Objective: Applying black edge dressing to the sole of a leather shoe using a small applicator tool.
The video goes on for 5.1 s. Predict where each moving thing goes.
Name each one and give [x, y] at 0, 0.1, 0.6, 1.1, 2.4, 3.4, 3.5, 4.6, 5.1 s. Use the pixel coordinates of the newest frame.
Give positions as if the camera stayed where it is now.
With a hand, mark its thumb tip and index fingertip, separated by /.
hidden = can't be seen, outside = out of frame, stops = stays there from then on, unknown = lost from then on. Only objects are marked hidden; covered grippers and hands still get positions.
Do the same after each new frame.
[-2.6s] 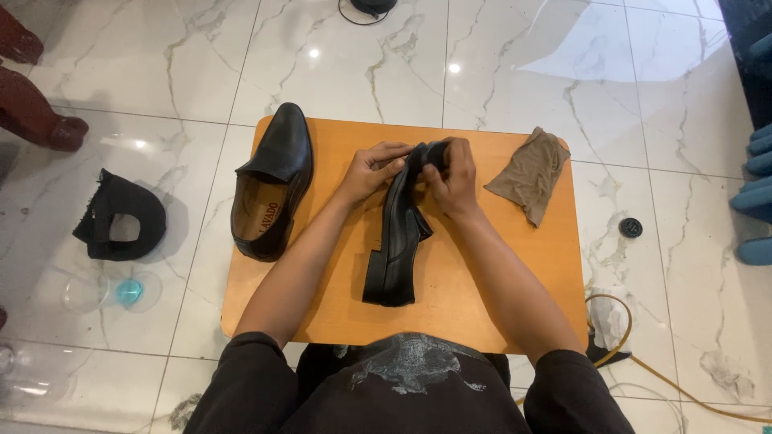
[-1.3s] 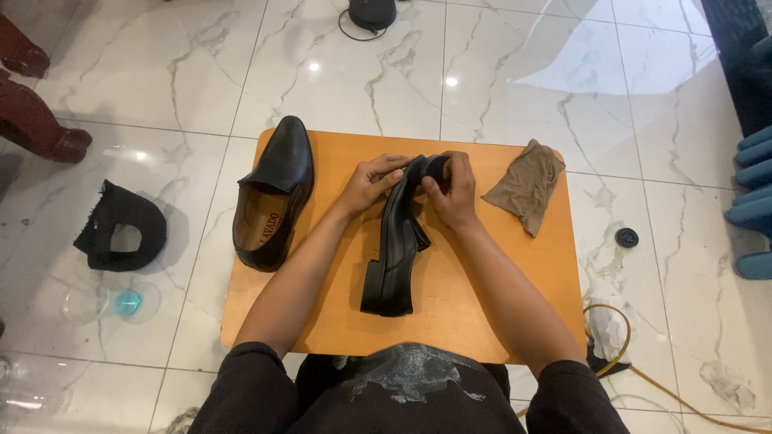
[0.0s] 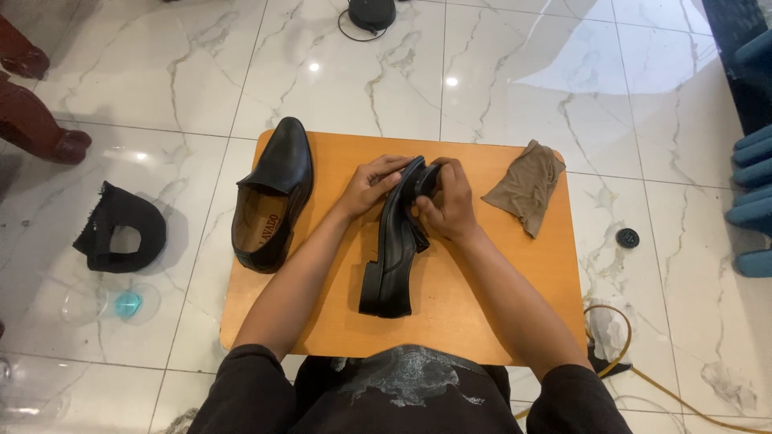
black leather loafer: [396, 242] [394, 242] [394, 241] [393, 241] [391, 232] [380, 233] stops
small black shoe brush: [426, 182] [422, 189] [434, 175] [420, 185] [436, 164] [428, 170] [428, 171] [432, 171] [442, 161]
left hand: [402, 174]/[413, 158] [401, 181]/[413, 157] [403, 188]/[412, 157] [403, 186]/[410, 156] [398, 171]/[410, 150] [385, 172]/[404, 148] [387, 178]/[406, 151] [384, 188]/[411, 154] [385, 189]/[411, 156]
right hand: [416, 201]/[434, 185] [414, 206]/[433, 188] [420, 191]/[440, 183] [411, 200]/[433, 188] [418, 178]/[443, 172] [413, 192]/[440, 158] [413, 188]/[442, 156] [417, 185]/[444, 164] [427, 174]/[450, 173]

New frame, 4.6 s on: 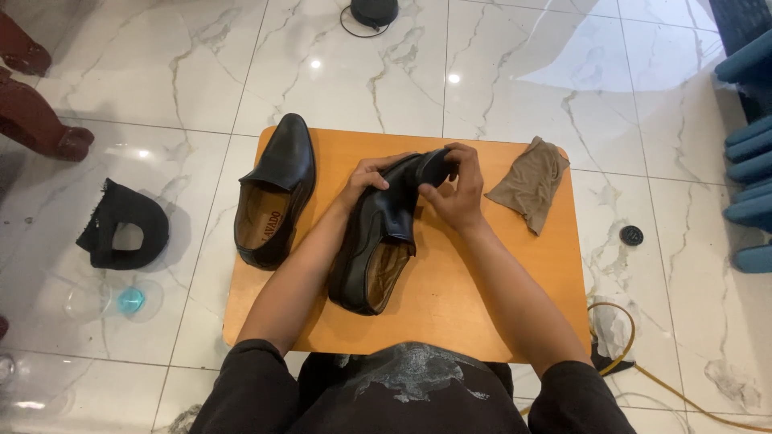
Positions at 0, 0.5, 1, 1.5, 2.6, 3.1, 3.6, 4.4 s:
right hand: [421, 182]/[448, 160] [430, 171]/[454, 169] [417, 186]/[446, 176] [423, 180]/[449, 174] [419, 182]/[446, 176] [418, 184]/[445, 178] [426, 175]/[453, 173] [415, 190]/[444, 180]

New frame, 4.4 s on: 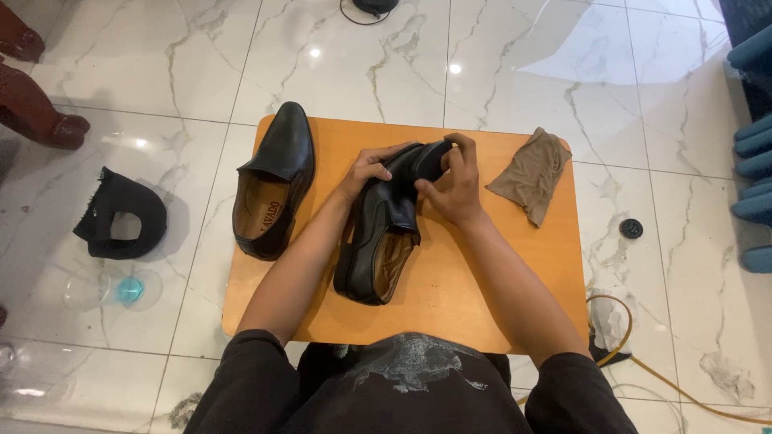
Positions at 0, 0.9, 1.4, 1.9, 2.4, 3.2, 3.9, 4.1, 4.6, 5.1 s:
small black shoe brush: [432, 162] [438, 156] [425, 168] [436, 157] [431, 171] [421, 175] [430, 168] [440, 159] [433, 164] [427, 173]
right hand: [415, 181]/[445, 171] [420, 173]/[449, 168] [409, 185]/[442, 174] [421, 173]/[447, 169] [414, 191]/[443, 178] [405, 192]/[440, 178] [419, 178]/[444, 173] [429, 168]/[451, 168] [426, 173]/[449, 172] [419, 181]/[445, 173]

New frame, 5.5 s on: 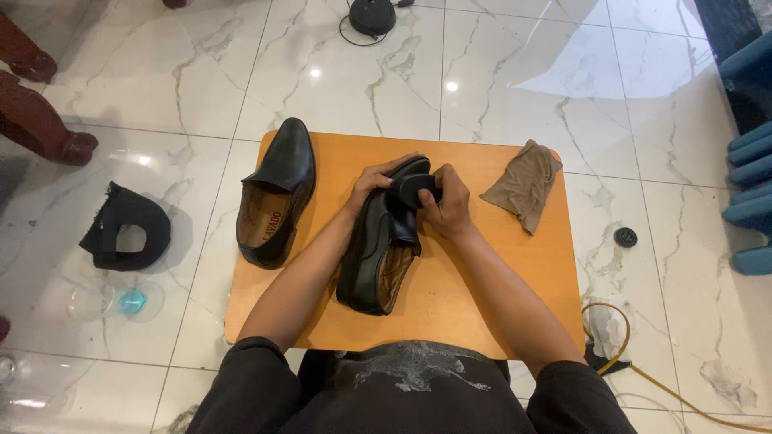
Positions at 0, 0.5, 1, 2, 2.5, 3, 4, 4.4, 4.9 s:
small black shoe brush: [417, 189] [418, 179] [438, 160] [427, 169] [434, 161] [433, 181] [423, 184] [419, 186] [417, 193]
right hand: [424, 188]/[436, 186] [430, 173]/[440, 182] [445, 164]/[452, 166] [425, 178]/[447, 176] [435, 168]/[449, 160] [437, 163]/[446, 185] [426, 177]/[434, 193] [425, 176]/[431, 208] [423, 181]/[434, 215]

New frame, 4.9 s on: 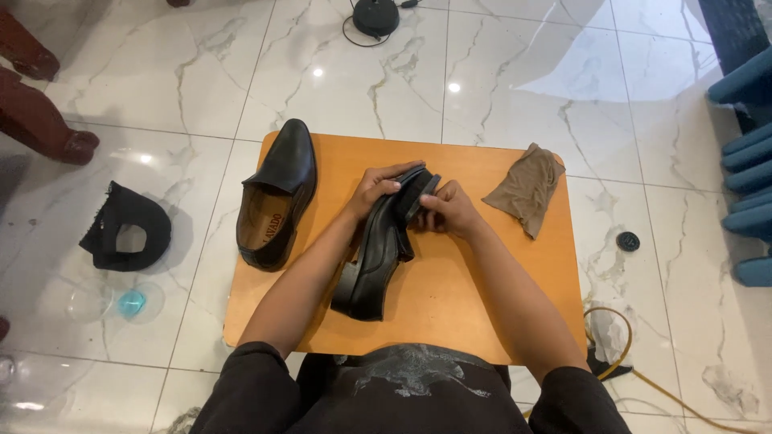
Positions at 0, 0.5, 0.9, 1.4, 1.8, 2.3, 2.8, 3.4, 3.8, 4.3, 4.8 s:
small black shoe brush: [417, 197] [421, 192] [418, 200] [416, 198] [425, 188] [436, 174] [430, 175] [434, 173] [417, 201] [424, 189] [435, 172]
right hand: [423, 185]/[435, 218] [425, 187]/[431, 218] [423, 187]/[425, 215] [420, 189]/[419, 224] [429, 172]/[429, 212] [429, 170]/[435, 202] [433, 165]/[433, 204] [429, 164]/[431, 205] [413, 188]/[428, 221] [421, 181]/[430, 218] [433, 165]/[442, 203]

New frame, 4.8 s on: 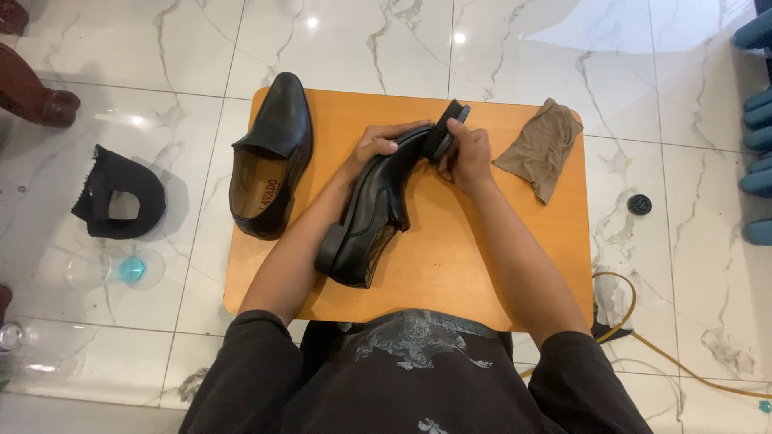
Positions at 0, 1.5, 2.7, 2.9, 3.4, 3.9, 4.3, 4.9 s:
small black shoe brush: [445, 131] [427, 160] [431, 152] [431, 153] [444, 135] [448, 133] [444, 137] [440, 139]
right hand: [443, 124]/[451, 166] [427, 145]/[438, 183] [438, 131]/[441, 174] [434, 137]/[440, 180] [439, 123]/[441, 170] [445, 119]/[448, 169] [444, 124]/[442, 171] [444, 124]/[441, 168]

